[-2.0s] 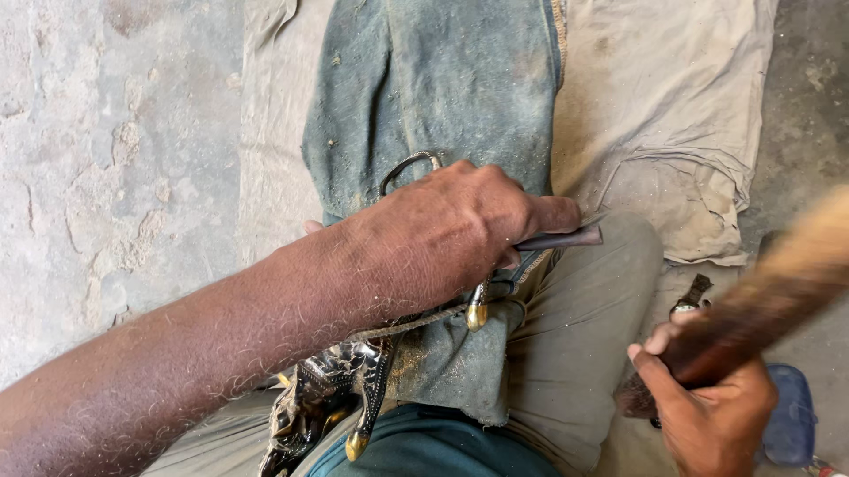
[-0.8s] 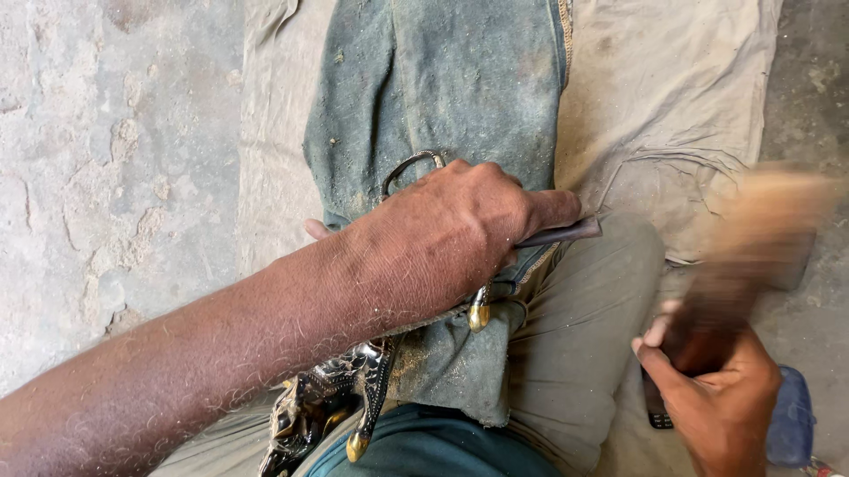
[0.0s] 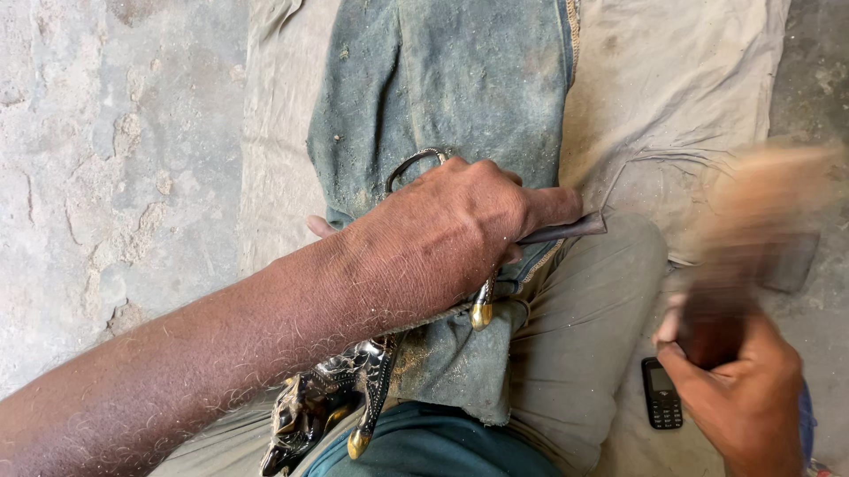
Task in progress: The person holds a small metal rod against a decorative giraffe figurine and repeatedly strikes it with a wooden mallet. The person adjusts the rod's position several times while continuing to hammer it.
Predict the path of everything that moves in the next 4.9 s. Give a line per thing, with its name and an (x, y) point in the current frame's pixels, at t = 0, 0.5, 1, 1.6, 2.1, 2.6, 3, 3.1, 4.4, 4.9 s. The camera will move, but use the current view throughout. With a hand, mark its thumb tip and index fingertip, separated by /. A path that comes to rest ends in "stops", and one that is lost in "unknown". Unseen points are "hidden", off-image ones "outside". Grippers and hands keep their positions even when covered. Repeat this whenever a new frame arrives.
wooden mallet: (740, 258) (682, 267) (789, 276) (780, 337) (652, 318) (619, 343) (629, 352) (631, 358) (742, 273) (667, 285)
small metal rod: (553, 231) (551, 231) (552, 228) (554, 238) (585, 274) (489, 396) (433, 468) outside (549, 217) (553, 219)
left hand: (512, 227)/(593, 198) (498, 205)/(575, 192) (494, 222)/(571, 191) (512, 216)/(582, 202) (503, 236)/(602, 221) outside/(406, 460) (411, 471)/(426, 437) outside/(425, 448) (520, 244)/(571, 200) (535, 228)/(569, 207)
right hand: (653, 346)/(668, 306) (666, 353)/(678, 316) (678, 335)/(709, 292) (691, 341)/(724, 312) (611, 376)/(623, 344) (582, 370)/(593, 364) (607, 362)/(602, 363) (604, 362)/(602, 366) (648, 340)/(685, 286) (651, 354)/(674, 321)

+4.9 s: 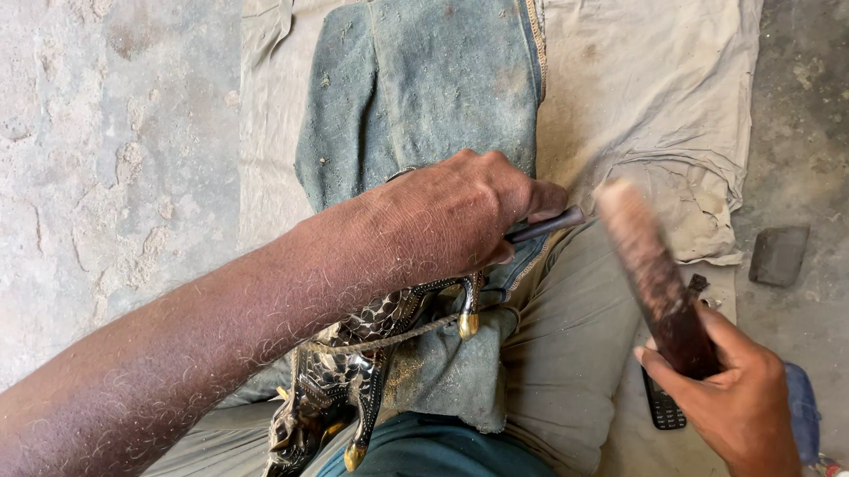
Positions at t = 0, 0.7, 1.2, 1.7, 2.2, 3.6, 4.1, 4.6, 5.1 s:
wooden mallet: (658, 285) (660, 288) (626, 310) (797, 236) (669, 156) (767, 157) outside (708, 259) (776, 254)
small metal rod: (536, 228) (556, 233) (431, 198) (443, 196) (449, 202) (457, 208) (463, 219) (463, 228) (468, 235)
left hand: (519, 238)/(551, 215) (521, 222)/(568, 205) (428, 240)/(436, 193) (441, 241)/(440, 202) (435, 250)/(438, 183) (437, 248)/(460, 189) (436, 248)/(471, 195) (439, 252)/(493, 204) (431, 219)/(492, 207)
right hand: (646, 355)/(667, 321) (635, 354)/(665, 308) (596, 351)/(615, 320) (669, 343)/(713, 267) (705, 291)/(738, 232) (711, 304)/(740, 270) (727, 322)/(752, 301) (728, 341)/(760, 302) (747, 334)/(773, 325)

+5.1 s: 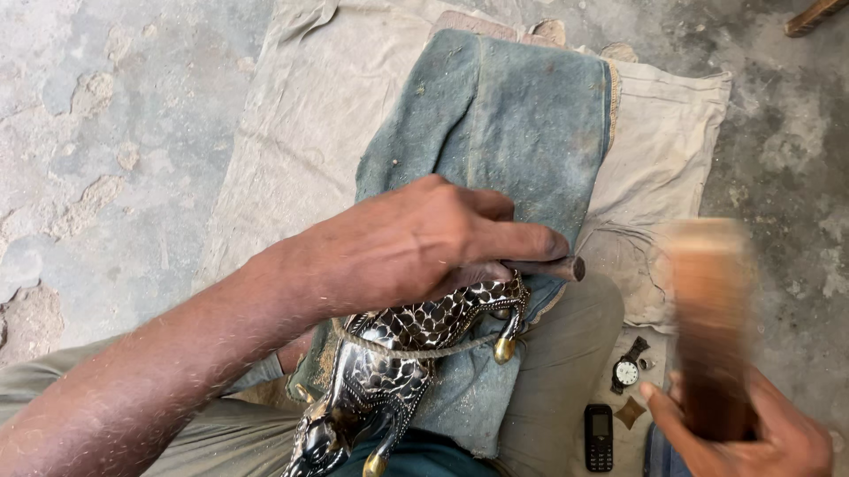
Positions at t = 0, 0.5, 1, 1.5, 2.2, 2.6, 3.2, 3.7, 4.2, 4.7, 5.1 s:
wooden mallet: (711, 331) (780, 401) (806, 314) (828, 346) (834, 419) (795, 321) (671, 314) (693, 292) (756, 251) (625, 270) (622, 274)
small metal rod: (541, 268) (531, 240) (536, 252) (539, 259) (548, 252) (536, 235) (550, 254) (540, 243) (545, 261) stops
left hand: (508, 245)/(569, 248) (504, 276)/(523, 232) (515, 277)/(566, 235) (514, 283)/(565, 242) (527, 277)/(580, 232) (508, 271)/(552, 226) (547, 288)/(580, 244) (531, 276)/(556, 229) (523, 285)/(556, 243) (526, 286)/(566, 246) (527, 283)/(569, 246)
right hand: (681, 393)/(701, 388) (697, 397)/(722, 362) (678, 411)/(691, 349) (680, 420)/(723, 412) (705, 414)/(736, 406) (696, 411)/(728, 394) (627, 381)/(645, 333) (676, 371)/(706, 319) (665, 333)/(697, 301) (639, 333)/(667, 299) (637, 335)/(668, 303)

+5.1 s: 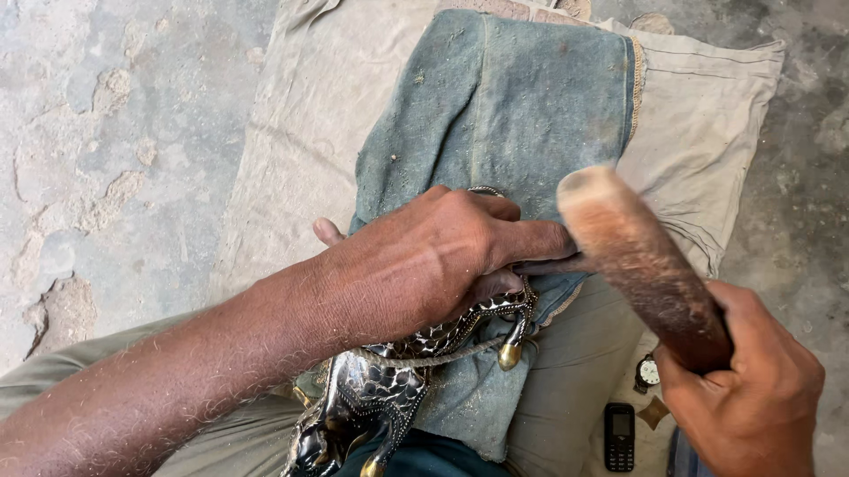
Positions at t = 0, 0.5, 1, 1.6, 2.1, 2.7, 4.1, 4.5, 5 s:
wooden mallet: (645, 272) (776, 253) (689, 303) (683, 313) (758, 303) (720, 310) (788, 289) (823, 360) (753, 274)
small metal rod: (547, 266) (552, 265) (553, 268) (553, 267) (557, 264) (557, 267) (554, 259) (551, 247) (547, 250)
left hand: (533, 287)/(581, 247) (523, 285)/(570, 246) (528, 291)/(584, 252) (533, 291)/(591, 241) (540, 288)/(598, 240) (534, 290)/(590, 236) (532, 285)/(579, 243) (530, 278)/(576, 226) (518, 276)/(551, 223)
right hand: (660, 338)/(697, 305) (662, 332)/(707, 299) (684, 355)/(717, 314) (692, 359)/(723, 332) (699, 370)/(730, 332) (699, 362)/(732, 329) (723, 366)/(748, 346) (728, 353)/(781, 324) (749, 347)/(785, 304)

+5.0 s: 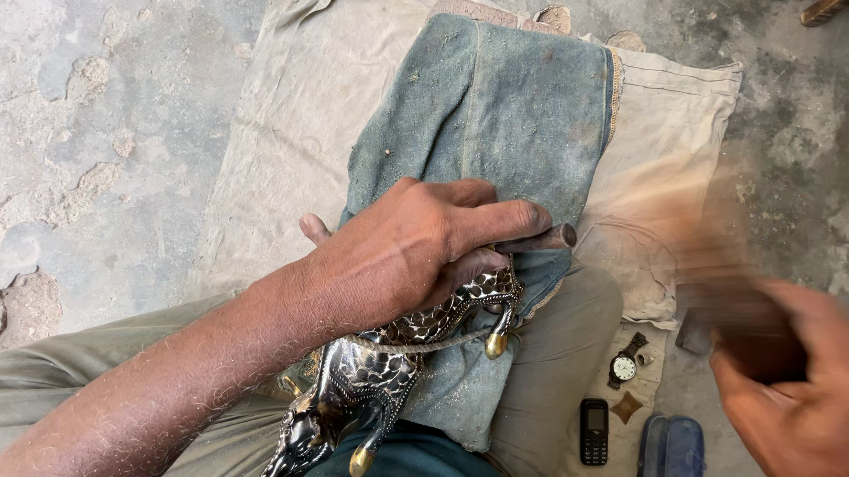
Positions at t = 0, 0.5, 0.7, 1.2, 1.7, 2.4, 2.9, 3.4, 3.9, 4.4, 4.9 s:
wooden mallet: (716, 272) (776, 421) (699, 427) (667, 271) (652, 267) (671, 244) (779, 236) (730, 213) (698, 232) (681, 240) (751, 227)
small metal rod: (533, 242) (405, 285) (440, 358) (489, 464) (496, 338) (505, 175) (553, 190) (561, 205) (556, 206) (563, 205) (568, 199)
decorative giraffe figurine: (398, 334) (398, 334) (398, 334) (398, 314) (415, 313) stops
left hand: (506, 268)/(538, 217) (433, 329)/(430, 278) outside/(422, 465) (431, 468)/(444, 438) outside/(464, 454) (495, 234)/(481, 211) (531, 230)/(560, 174) (537, 241)/(580, 177) (525, 240)/(572, 180) (529, 240)/(578, 175) (539, 237)/(585, 169)
right hand: (713, 340)/(744, 299) (691, 371)/(755, 328) (569, 384)/(636, 354) (522, 334)/(576, 296) (516, 335)/(566, 293) (582, 344)/(604, 314) (659, 303)/(692, 279) (671, 306)/(691, 261) (666, 329)/(672, 284) (672, 326)/(683, 285) (688, 309)/(700, 262)

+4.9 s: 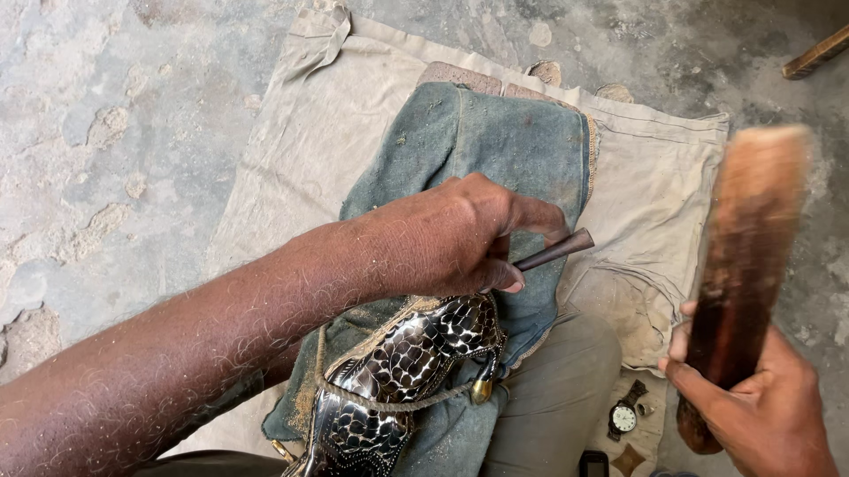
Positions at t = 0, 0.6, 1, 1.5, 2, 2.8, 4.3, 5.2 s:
wooden mallet: (740, 278) (719, 271) (752, 264) (692, 290) (716, 283) (719, 188) (690, 220) (710, 246)
small metal rod: (549, 253) (550, 249) (549, 250) (549, 248) (548, 247) (498, 223) (506, 229) (516, 236)
left hand: (521, 290)/(566, 224) (522, 289)/(569, 221) (516, 291)/(562, 226) (520, 290)/(557, 232) (518, 287)/(559, 223) (494, 273)/(481, 231) (499, 280)/(503, 219) (500, 286)/(517, 212)
right hand: (682, 360)/(692, 311) (704, 373)/(714, 312) (715, 363)/(719, 307) (709, 377)/(709, 335) (709, 383)/(708, 333) (773, 300)/(772, 274) (782, 335)/(757, 280) (761, 347)/(741, 298)

